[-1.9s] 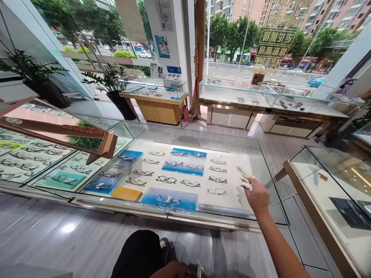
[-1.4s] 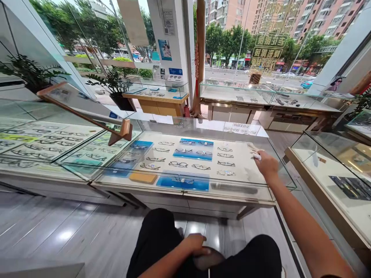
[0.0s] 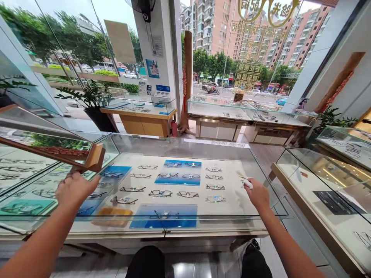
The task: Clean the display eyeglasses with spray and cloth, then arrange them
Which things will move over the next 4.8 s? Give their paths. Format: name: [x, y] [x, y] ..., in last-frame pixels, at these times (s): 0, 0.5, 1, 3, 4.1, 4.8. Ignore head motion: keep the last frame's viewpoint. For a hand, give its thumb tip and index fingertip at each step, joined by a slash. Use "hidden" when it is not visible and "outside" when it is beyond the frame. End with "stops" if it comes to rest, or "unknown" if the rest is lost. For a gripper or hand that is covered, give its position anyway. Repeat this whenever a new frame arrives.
wooden-framed tabletop mirror: [52, 147] [46, 140] [70, 146] [118, 173] stops
small white spray bottle: [248, 184] [246, 184] [246, 183] [234, 178] stops
cream cleaning cloth: [242, 177] [241, 177] [242, 178] [253, 179] stops
white display case drawer: [217, 234] [217, 234] [217, 234] [217, 234] [219, 238] [219, 262]
left hand: [101, 171]/[77, 174] [98, 172]/[92, 170] [108, 177]/[109, 167] [165, 191]/[162, 185] [166, 192]/[162, 186] [172, 191]/[162, 183]
right hand: [246, 184]/[247, 184] [246, 185]/[246, 184] [246, 184]/[247, 185] [234, 183]/[239, 177] [241, 237]/[242, 245] outside

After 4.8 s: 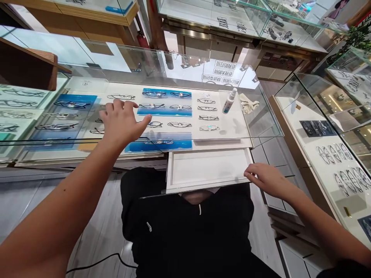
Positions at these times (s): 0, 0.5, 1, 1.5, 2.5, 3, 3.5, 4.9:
blue advertising sign: [217, 142] [212, 142] [215, 143] [218, 146] [214, 163] [213, 161] stops
right hand: [245, 174]/[250, 181] [226, 148]/[226, 143] [222, 143]/[217, 138] [223, 152]/[217, 140] [213, 173]/[213, 156] [209, 171]/[211, 152] [210, 171]/[210, 153] [209, 127]/[208, 120]

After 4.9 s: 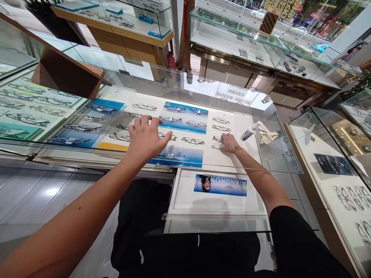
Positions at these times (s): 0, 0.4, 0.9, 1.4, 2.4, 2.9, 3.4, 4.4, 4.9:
black-framed eyeglasses: [219, 140] [219, 145] [212, 198] [218, 140] stops
thin light-framed eyeglasses: [218, 147] [218, 152] [213, 208] [217, 149] stops
two pairs of thin dark eyeglasses: [221, 124] [221, 124] [221, 124] [221, 124] [221, 124] [221, 124] [219, 122] [215, 124] [213, 162]
left hand: [170, 132]/[162, 123] [170, 131]/[162, 123] [164, 135]/[162, 125] [160, 133]/[159, 125] [161, 133]/[159, 125] [160, 132]/[156, 121] [160, 129]/[150, 112] [162, 128]/[151, 111] [164, 127]/[152, 110]
right hand: [222, 147]/[222, 141] [223, 152]/[221, 148] [229, 204]/[223, 195] [221, 148]/[220, 143] [220, 148]/[223, 150] [199, 206]/[199, 202] [218, 133]/[219, 126] [222, 129]/[219, 121] [217, 165]/[214, 158]

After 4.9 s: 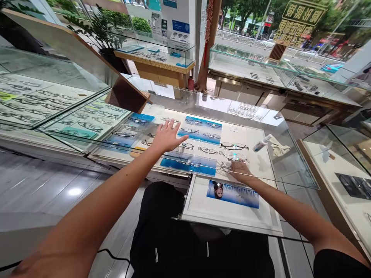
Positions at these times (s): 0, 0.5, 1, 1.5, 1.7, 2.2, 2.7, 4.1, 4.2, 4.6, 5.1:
two pairs of thin dark eyeglasses: [228, 168] [228, 198] [230, 134] [228, 132] [228, 133] [230, 135] stops
rimless eyeglasses with tag: [188, 162] [188, 162] [188, 162] [188, 162] [188, 162] [188, 162] [188, 162] [202, 180] [201, 185] [189, 161] [181, 153]
right hand: [230, 173]/[227, 166] [238, 197]/[227, 184] [236, 134]/[229, 124] [232, 133]/[227, 125] [232, 135]/[227, 126] [231, 136]/[227, 126] [208, 211]/[203, 204] [205, 187]/[204, 184] [209, 194]/[207, 191] [194, 176]/[194, 170] [182, 165]/[185, 159]

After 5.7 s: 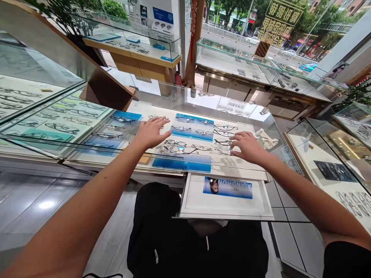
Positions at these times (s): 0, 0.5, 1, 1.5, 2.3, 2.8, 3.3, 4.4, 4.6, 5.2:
black-framed eyeglasses: [225, 141] [224, 137] [223, 128] [223, 121] [224, 121] stops
thin light-framed eyeglasses: [227, 151] [226, 143] [223, 133] [222, 127] [224, 130] [223, 131] [223, 129] [226, 132] stops
two pairs of thin dark eyeglasses: [225, 130] [225, 130] [224, 122] [223, 117] stops
right hand: [230, 152]/[231, 150] [227, 142]/[227, 144] [227, 131]/[227, 135] [226, 125]/[225, 129] [227, 131]/[224, 130] [228, 133]/[224, 130] [228, 129]/[226, 129] [197, 189]/[197, 193] [199, 166]/[198, 168] [203, 147]/[203, 148]

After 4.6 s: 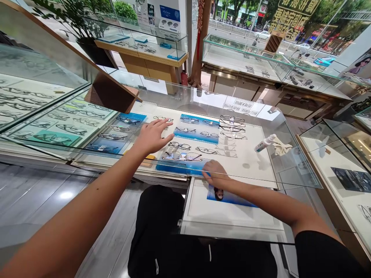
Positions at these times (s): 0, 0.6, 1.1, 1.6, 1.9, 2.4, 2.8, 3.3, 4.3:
metal-framed eyeglasses: [207, 151] [204, 148] [206, 135] [204, 135] [205, 144] [213, 199] [208, 159] [192, 125] [195, 131]
right hand: [204, 172]/[203, 173] [208, 149]/[208, 151] [211, 138]/[210, 139] [209, 138]/[208, 138] [210, 148]/[209, 148] [225, 202]/[224, 200] [222, 162]/[223, 162] [203, 128]/[203, 128] [205, 135]/[204, 135]

